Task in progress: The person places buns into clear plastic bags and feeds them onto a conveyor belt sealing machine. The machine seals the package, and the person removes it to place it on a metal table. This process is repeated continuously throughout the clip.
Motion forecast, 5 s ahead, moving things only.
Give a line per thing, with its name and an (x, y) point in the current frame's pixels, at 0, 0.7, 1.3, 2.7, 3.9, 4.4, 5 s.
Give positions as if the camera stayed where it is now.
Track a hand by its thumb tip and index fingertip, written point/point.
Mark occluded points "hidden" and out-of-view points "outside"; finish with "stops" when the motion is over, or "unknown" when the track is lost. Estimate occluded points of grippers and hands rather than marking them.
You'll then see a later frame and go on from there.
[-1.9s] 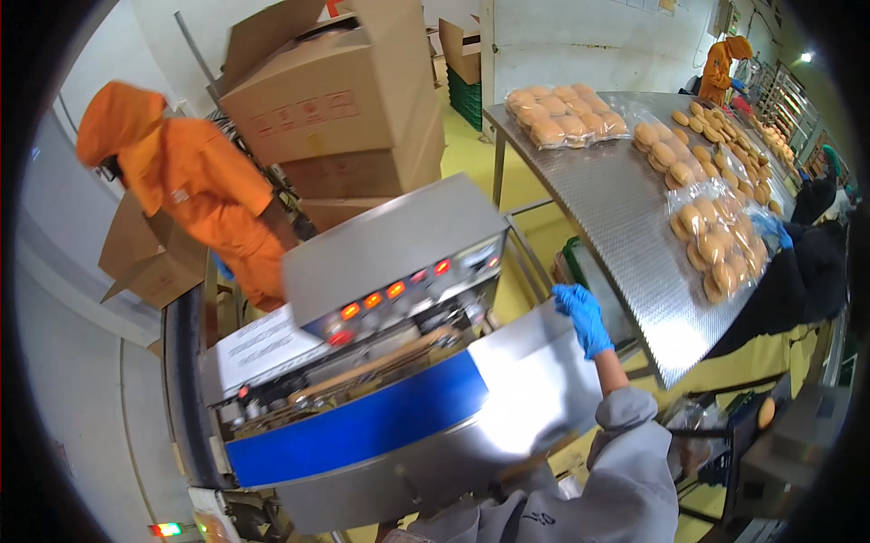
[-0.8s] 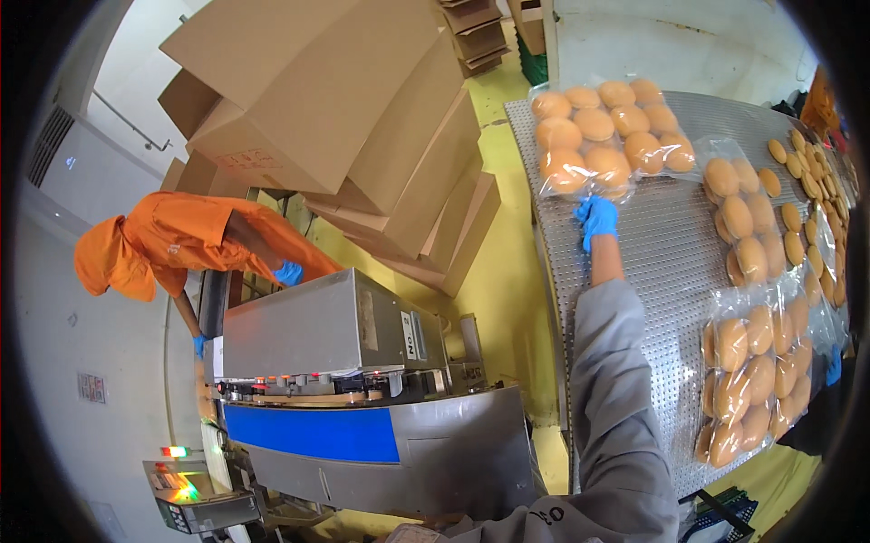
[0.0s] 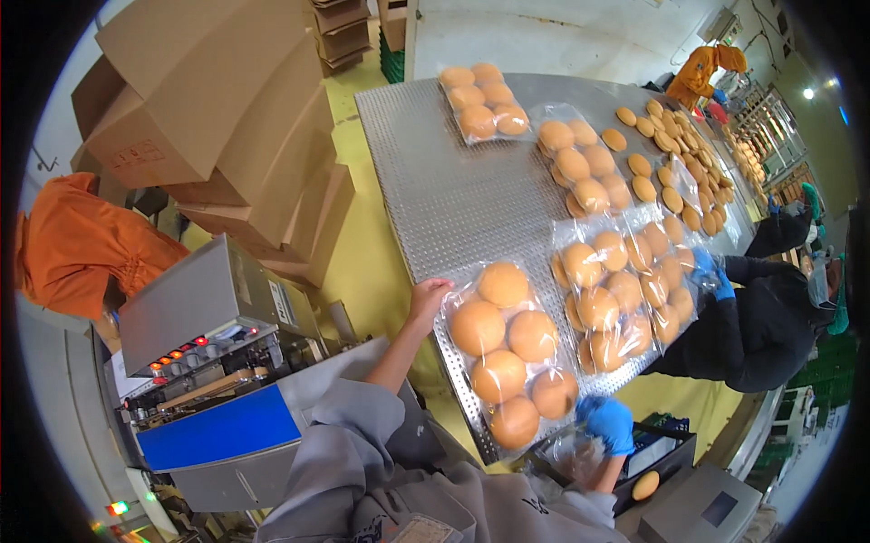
clear bag of six buns: (511, 353) (528, 403) (367, 506) (345, 492) (351, 455) (341, 453) (336, 437)
clear bag of six buns: (508, 360) (529, 380) stops
left hand: (453, 281)/(450, 284) (494, 342)/(494, 340) (364, 490)/(353, 478) (359, 496)/(360, 491) (289, 370)/(299, 370) (302, 372)/(314, 375) (291, 370)/(297, 369)
right hand: (577, 403)/(581, 412) (554, 294)/(546, 285) (524, 424)/(519, 417) (441, 474)/(430, 454) (367, 353)/(386, 347) (342, 371)/(351, 372) (355, 331)/(352, 334)

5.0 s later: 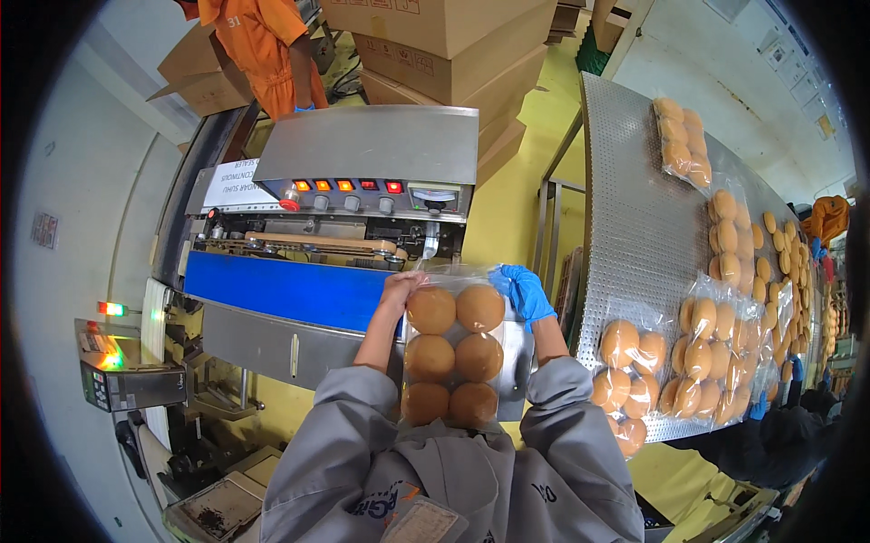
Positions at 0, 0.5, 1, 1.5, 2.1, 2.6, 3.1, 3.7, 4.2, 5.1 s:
clear bag of six buns: (454, 353) (466, 348) (427, 334) (382, 330) (322, 322) (283, 314) (252, 307) (229, 314) (198, 428) hidden
left hand: (418, 271)/(422, 273) (424, 272)/(428, 275) (378, 263)/(383, 262) (331, 274)/(331, 268) (293, 325)/(301, 320) (261, 330)/(269, 328) (233, 323)/(239, 324) (214, 335)/(220, 333) (187, 431)/(192, 428) (267, 374)/(280, 374)
right hand: (506, 268)/(501, 269) (524, 268)/(522, 270) (480, 250)/(478, 252) (448, 270)/(451, 272) (340, 344)/(346, 333) (299, 336)/(302, 329) (267, 327)/(272, 322) (244, 330)/(248, 327) (214, 370)/(215, 366) (299, 333)/(303, 337)

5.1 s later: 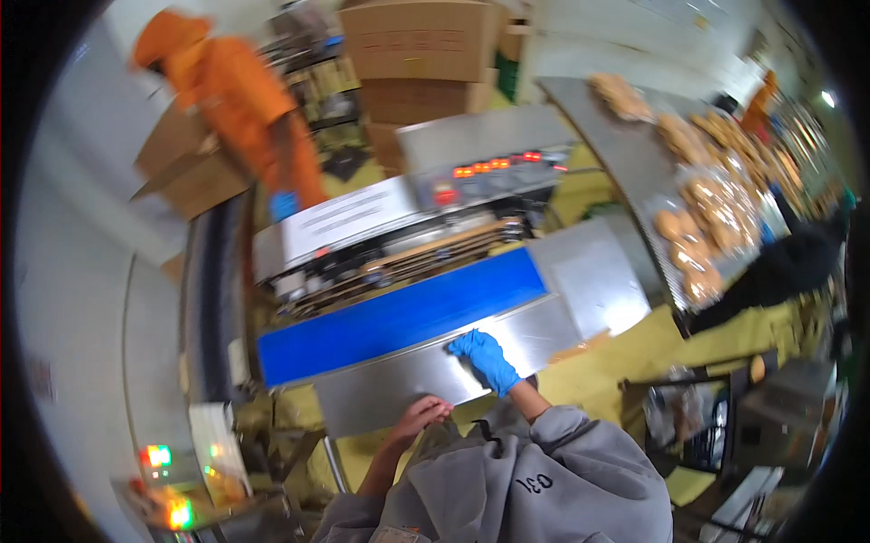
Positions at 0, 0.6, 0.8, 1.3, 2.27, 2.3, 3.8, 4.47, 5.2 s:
clear bag of six buns: (688, 255) (689, 266) (678, 281) (686, 223) (649, 256) (659, 252) (565, 295) (521, 306) (449, 333)
left hand: (439, 407)/(447, 403) (636, 259)/(632, 266) (634, 240)/(633, 245) (669, 221)/(665, 222) (617, 289)/(618, 288) (622, 277)/(624, 276) (500, 255)/(506, 257) (459, 292)/(449, 292) (422, 364)/(422, 365)
right hand: (458, 344)/(458, 351) (668, 259)/(679, 252) (675, 262)/(680, 256) (713, 204)/(707, 202) (697, 273)/(692, 267) (705, 263)/(699, 257) (570, 221)/(569, 228) (554, 253)/(556, 263) (482, 346)/(475, 340)

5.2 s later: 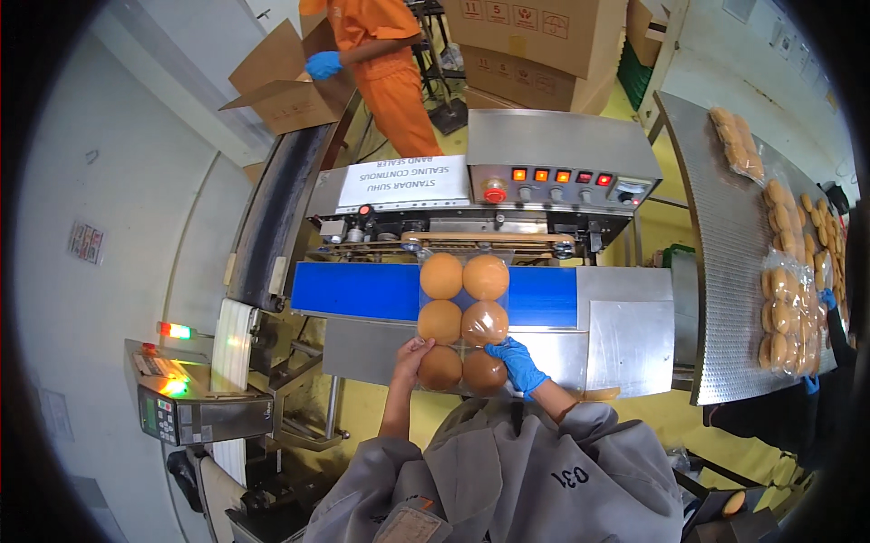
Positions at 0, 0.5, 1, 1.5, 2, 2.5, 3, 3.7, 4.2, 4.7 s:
clear bag of six buns: (462, 322) (414, 318) (379, 318) (338, 337) (266, 472) (226, 452) hidden hidden hidden hidden
clear bag of six buns: (738, 143) (738, 143) (738, 143) (738, 143) (738, 143) (738, 143) (738, 143) (738, 143) (736, 141) (727, 186)
clear bag of six buns: (731, 149) (731, 149) (731, 149) (731, 149) (731, 149) (731, 149) (731, 149) (731, 149) (727, 148) (712, 198)
left hand: (429, 341)/(430, 341) (386, 336)/(389, 336) (359, 336)/(359, 341) (330, 362)/(338, 360) (258, 477)/(261, 467) (250, 433)/(256, 425) (549, 368)/(555, 365) (715, 264)/(713, 240) (714, 265)/(712, 243) (692, 223)/(682, 210)
right hand: (488, 347)/(486, 338) (439, 345)/(438, 336) (408, 339)/(408, 335) (365, 356)/(370, 351) (337, 381)/(337, 381) (357, 362)/(353, 359) (639, 331)/(633, 327) (731, 207)/(729, 203) (725, 172)/(724, 168) (686, 229)/(684, 229)

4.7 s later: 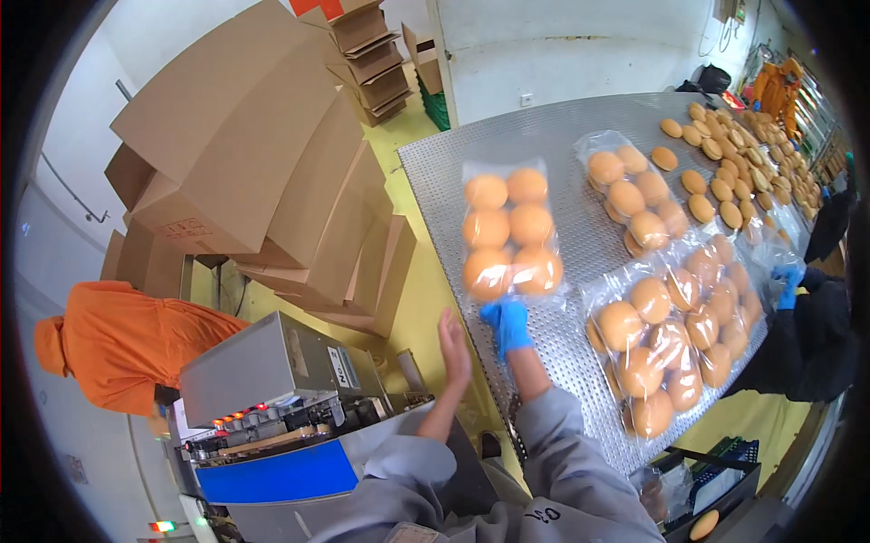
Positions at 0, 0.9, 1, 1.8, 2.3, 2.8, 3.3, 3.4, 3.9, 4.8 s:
clear bag of six buns: (508, 228) (568, 472) (547, 511) (405, 513) outside (396, 520) (404, 485) (400, 486) (394, 484) (325, 502)
clear bag of six buns: (508, 242) (565, 427) stops
left hand: (458, 325)/(446, 309) (535, 405)/(541, 403) (515, 451)/(524, 444) (412, 541)/(409, 538) outside (337, 436)/(347, 438) (350, 426)/(356, 422) (348, 426)/(354, 422) (347, 431)/(349, 428) (303, 475)/(299, 466)
right hand: (489, 301)/(487, 302) (635, 391)/(635, 380) (618, 369)/(607, 359) (490, 530)/(490, 525) (493, 540)/(478, 539) (427, 420)/(422, 426) (411, 388)/(405, 391) (412, 389)/(406, 390) (422, 391)/(419, 395) (370, 459)/(382, 456)

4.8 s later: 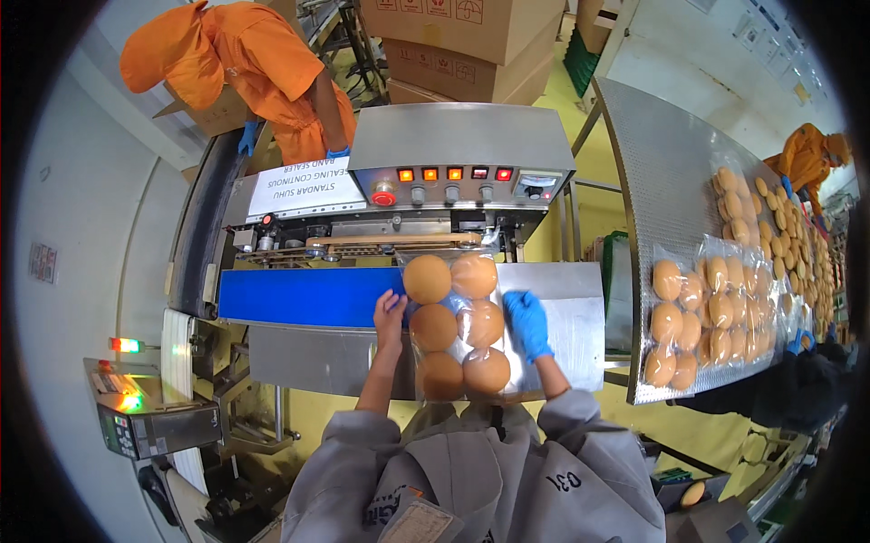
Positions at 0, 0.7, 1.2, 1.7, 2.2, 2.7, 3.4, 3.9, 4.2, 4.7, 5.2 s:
clear bag of six buns: (457, 326) (380, 324) (335, 324) (302, 324) (270, 348) (235, 489) (537, 436) (537, 436) (537, 436) (537, 436) hidden
clear bag of six buns: (676, 323) (676, 323) (676, 323) (676, 323) (676, 323) (676, 323) (676, 323) (675, 331) (660, 342) (664, 332) (557, 312)
left hand: (404, 297)/(392, 290) (349, 343)/(350, 340) (307, 342)/(310, 343) (280, 344)/(284, 338) (256, 373)/(262, 369) (224, 489)/(229, 485) (267, 402)/(277, 397) (512, 311)/(518, 308) (616, 285)/(615, 293) (669, 283)/(670, 285) (514, 400)/(520, 390)
right hand: (506, 297)/(509, 301) (406, 349)/(406, 345) (362, 346)/(362, 340) (326, 344)/(328, 340) (293, 366)/(296, 364) (256, 403)/(256, 403) (300, 362)/(295, 359) (652, 308)/(676, 298) (637, 336)/(658, 325) (729, 297)/(725, 283) (585, 398)/(585, 383)

